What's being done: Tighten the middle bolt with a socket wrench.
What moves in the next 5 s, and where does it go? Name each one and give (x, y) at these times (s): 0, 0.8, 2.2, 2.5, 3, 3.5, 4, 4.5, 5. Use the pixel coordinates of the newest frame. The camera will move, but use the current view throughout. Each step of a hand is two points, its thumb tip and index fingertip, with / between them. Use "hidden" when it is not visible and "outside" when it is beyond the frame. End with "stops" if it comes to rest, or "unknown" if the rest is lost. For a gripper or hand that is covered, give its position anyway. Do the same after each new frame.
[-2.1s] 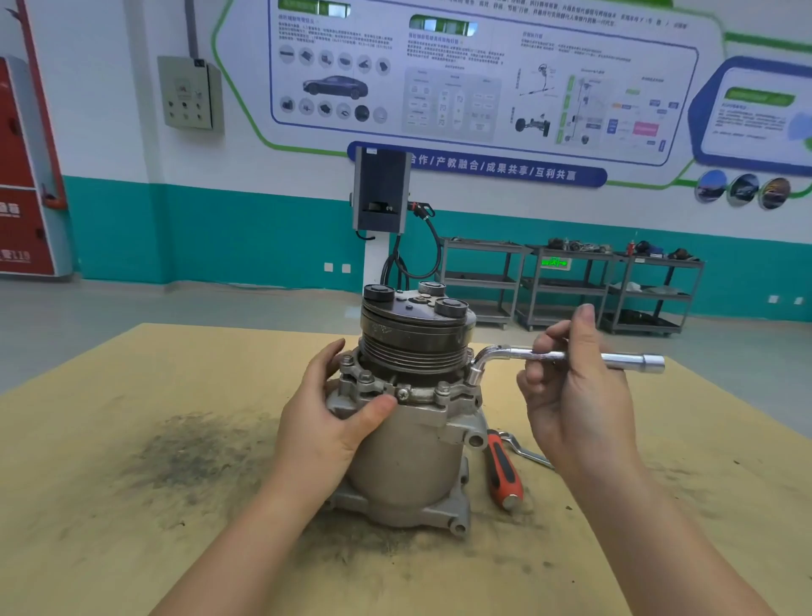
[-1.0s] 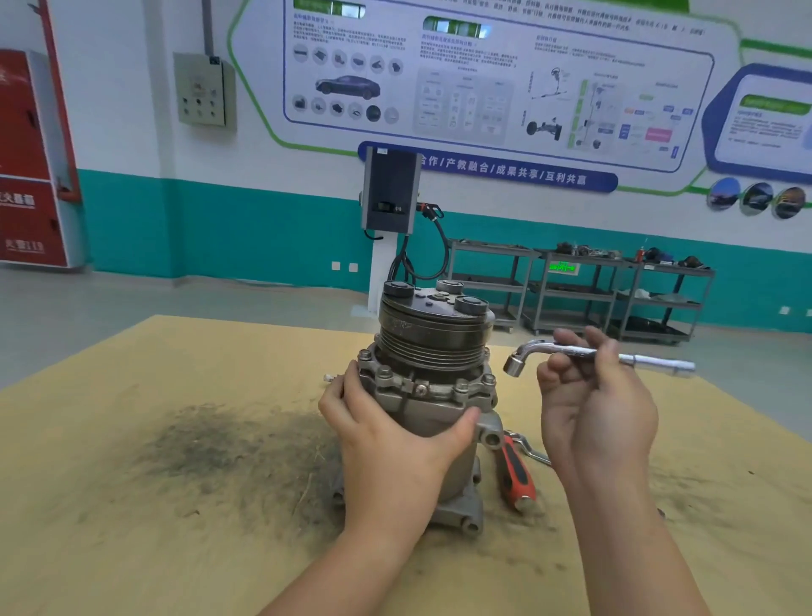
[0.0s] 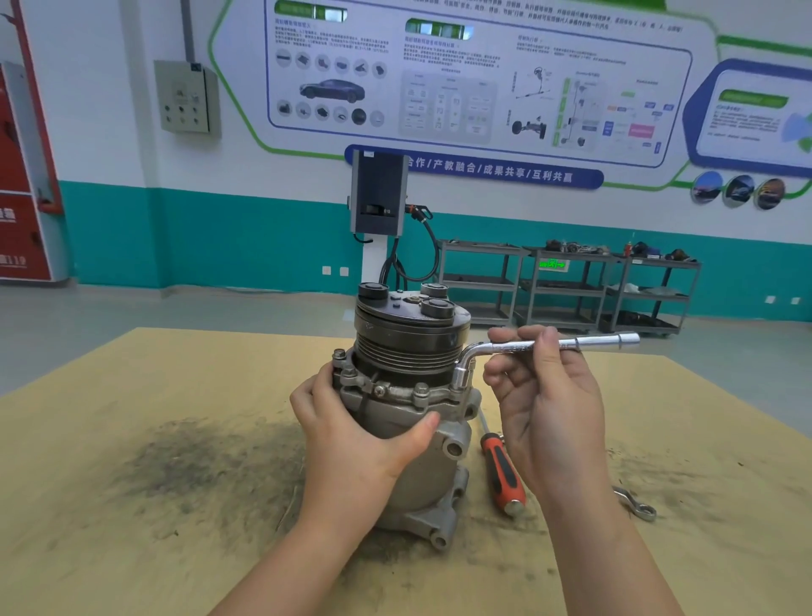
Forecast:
chrome L-shaped socket wrench: (543, 344) (549, 372) (583, 370) (580, 363) (568, 355) (552, 349) (580, 351) (598, 356) (582, 351)
gray metal AC compressor with pulley: (403, 414) (405, 419) (406, 426) (407, 427) (405, 426) (403, 426) (403, 424) (423, 421) (425, 423)
left hand: (438, 425)/(344, 351) (474, 431)/(335, 359) (335, 357)/(360, 336) (355, 366)/(368, 338) (389, 446)/(372, 345) (398, 443)/(375, 346) (400, 438)/(375, 342) (457, 424)/(390, 346) (417, 408)/(379, 341)
right hand: (542, 328)/(515, 333) (513, 340)/(495, 326) (564, 342)/(586, 340) (568, 334)/(568, 341) (575, 330)/(576, 331) (554, 325)/(554, 327) (599, 327)/(584, 334) (604, 329)/(601, 340) (595, 328)/(590, 339)

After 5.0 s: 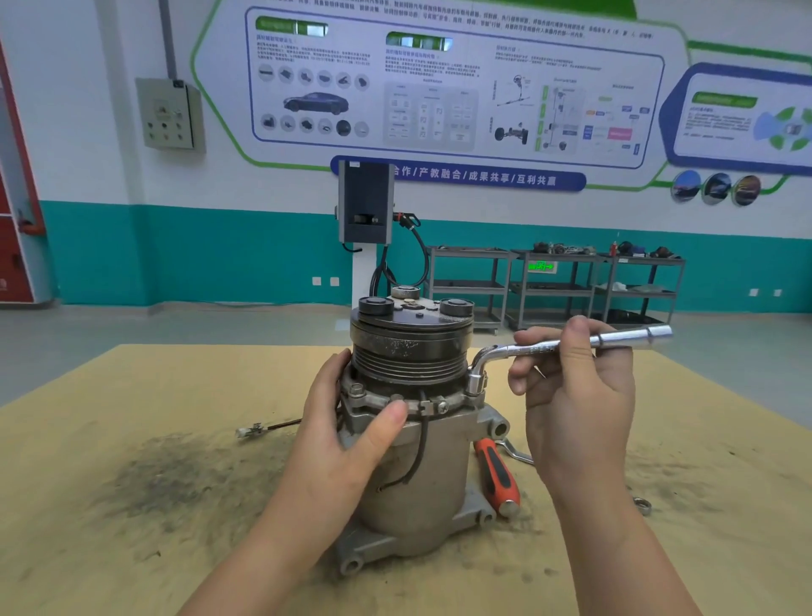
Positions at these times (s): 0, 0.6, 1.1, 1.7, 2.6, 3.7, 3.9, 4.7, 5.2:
chrome L-shaped socket wrench: (566, 344) (442, 386) (571, 346) (577, 346) (501, 444) (559, 401) (380, 387) (544, 344) (562, 367)
left hand: (401, 409)/(362, 344) (408, 417)/(377, 349) (413, 419)/(370, 350) (414, 418)/(375, 352) (414, 419)/(374, 347) (383, 417)/(350, 348) (395, 417)/(357, 351) (388, 413)/(351, 344) (387, 412)/(350, 340)
right hand: (578, 321)/(573, 332) (434, 366)/(431, 356) (574, 333)/(572, 329) (569, 316)/(555, 330) (455, 374)/(434, 382) (510, 367)/(521, 372) (388, 380)/(384, 365) (543, 332)/(552, 323) (567, 334)/(554, 354)

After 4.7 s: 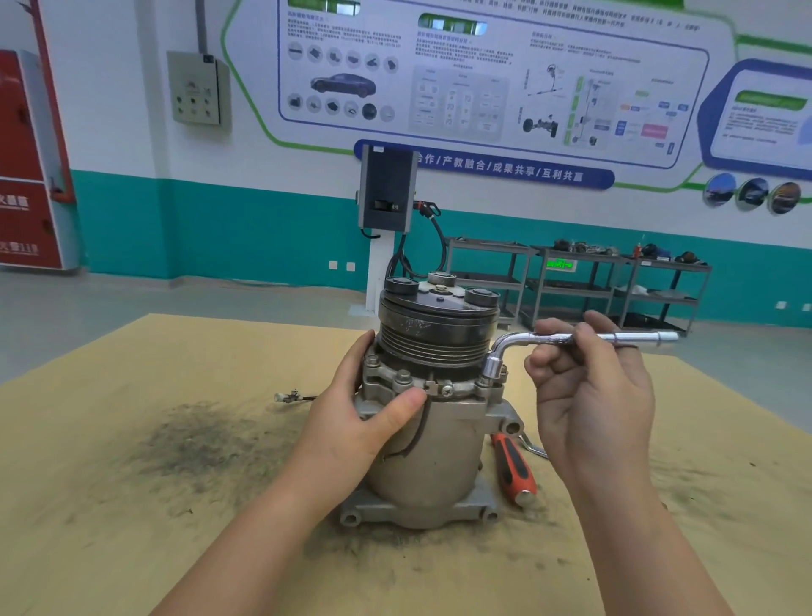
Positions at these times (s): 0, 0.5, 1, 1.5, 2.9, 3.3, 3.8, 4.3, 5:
chrome L-shaped socket wrench: (577, 339) (597, 363) (545, 369) (581, 348) (575, 341) (601, 406) (614, 343) (569, 338) (559, 371)
left hand: (420, 395)/(383, 327) (419, 394)/(381, 323) (421, 396)/(391, 330) (417, 390)/(382, 322) (418, 389)/(390, 332) (424, 388)/(394, 331) (418, 390)/(392, 333) (421, 393)/(394, 334) (468, 424)/(386, 322)
right hand: (576, 327)/(588, 319) (604, 330)/(590, 349) (511, 347)/(494, 327) (560, 337)/(570, 333) (567, 323)/(554, 316) (560, 349)/(536, 374) (600, 318)/(592, 306) (555, 333)/(567, 331) (502, 327)/(493, 331)

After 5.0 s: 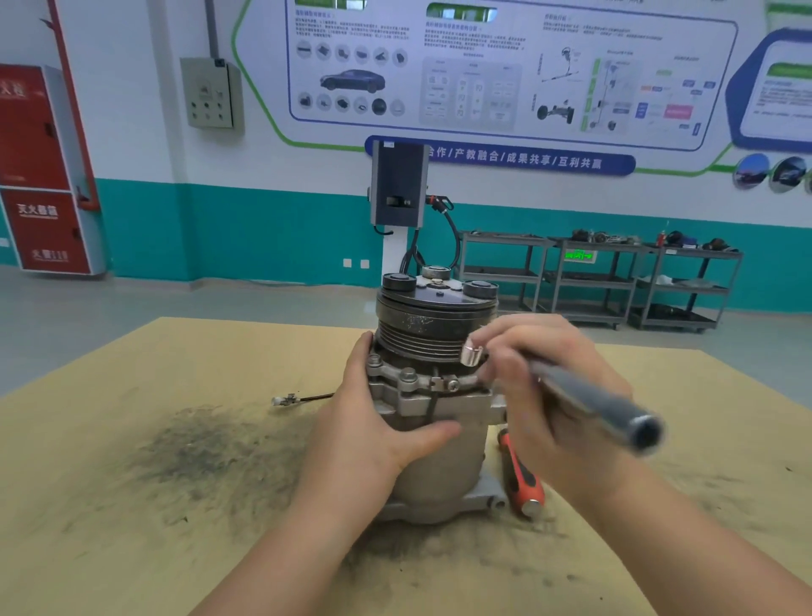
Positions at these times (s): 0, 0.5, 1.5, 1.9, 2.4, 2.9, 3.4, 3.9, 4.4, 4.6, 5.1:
chrome L-shaped socket wrench: (556, 378) (568, 307) (590, 330) (597, 313) (559, 314) (593, 333) (593, 336) (534, 340) (571, 311) (540, 336) (569, 314)
gray metal AC compressor with pulley: (429, 399) (434, 383) stops
left hand: (466, 431)/(381, 323) (448, 406)/(368, 312) (450, 405)/(411, 356) (445, 408)/(411, 360) (454, 409)/(415, 355) (447, 404)/(419, 363) (449, 407)/(417, 361) stops
right hand: (492, 329)/(483, 334) (558, 297)/(562, 289) (570, 315)/(556, 313) (586, 297)/(581, 295) (547, 303)/(545, 303) (563, 323)/(551, 321) (565, 321)/(539, 316) (483, 323)/(465, 312) (550, 298)/(563, 283) (523, 326)/(530, 305) (552, 303)/(563, 291)

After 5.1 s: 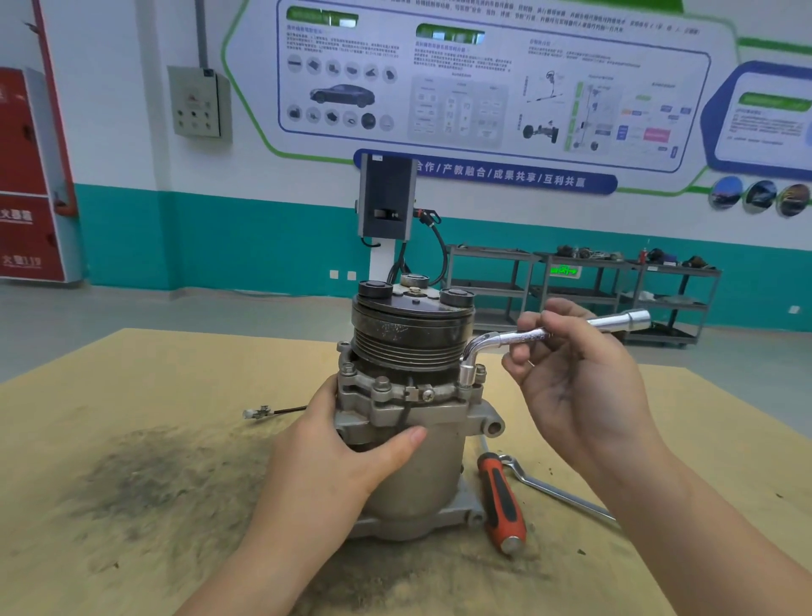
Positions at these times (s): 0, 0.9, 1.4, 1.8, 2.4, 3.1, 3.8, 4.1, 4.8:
chrome L-shaped socket wrench: (552, 331) (576, 350) (526, 375) (582, 306) (558, 320) (573, 369) (590, 308) (565, 321) (566, 326)
left hand: (422, 439)/(386, 386) (419, 432)/(383, 387) (419, 429)/(382, 390) (420, 431)/(386, 389) (428, 435)/(334, 346) (485, 403)/(355, 315) (480, 412)/(360, 320) (483, 413)/(355, 322) (481, 418)/(350, 330)
right hand: (533, 319)/(545, 306) (541, 336)/(548, 327) (474, 342)/(456, 339) (563, 285)/(565, 287) (546, 305)/(548, 305) (524, 333)/(531, 328) (562, 289)/(584, 273) (540, 310)/(550, 296) (540, 316)/(552, 313)

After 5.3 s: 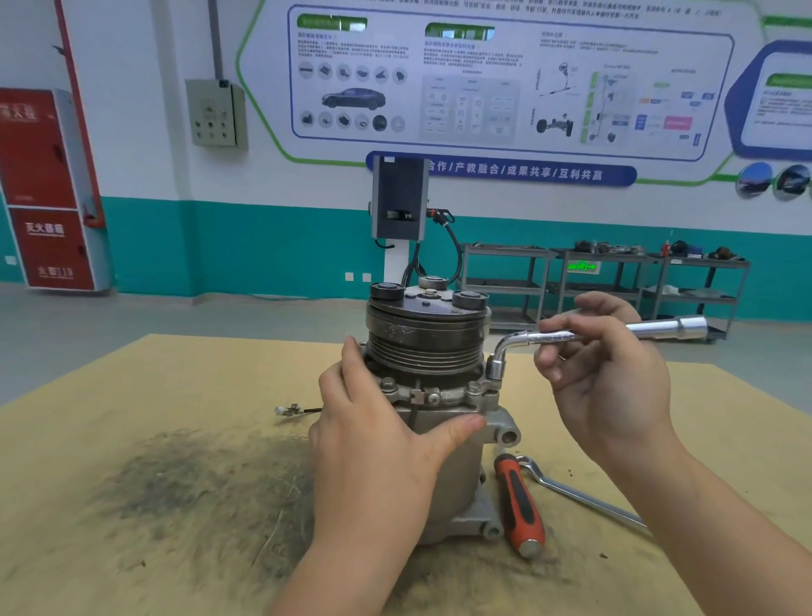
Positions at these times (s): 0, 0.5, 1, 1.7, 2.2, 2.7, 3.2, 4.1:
chrome L-shaped socket wrench: (590, 333) (628, 314) (611, 314) (597, 340) (620, 380) (626, 394) (455, 384) (573, 333)
gray metal AC compressor with pulley: (424, 411) (428, 409) (452, 419) (440, 428) stops
left hand: (489, 421)/(355, 325) (500, 414)/(370, 348) (477, 410)/(361, 322) (437, 439)/(384, 345) (457, 475)/(385, 343) (449, 470)/(384, 357) (447, 467)/(396, 373) (441, 464)/(382, 363)
right hand: (562, 328)/(577, 309) (600, 281)/(603, 276) (574, 295)/(603, 277) (568, 325)/(589, 314) (571, 342)/(591, 333) (578, 367)/(592, 362) (454, 367)/(440, 353) (552, 327)/(553, 319)

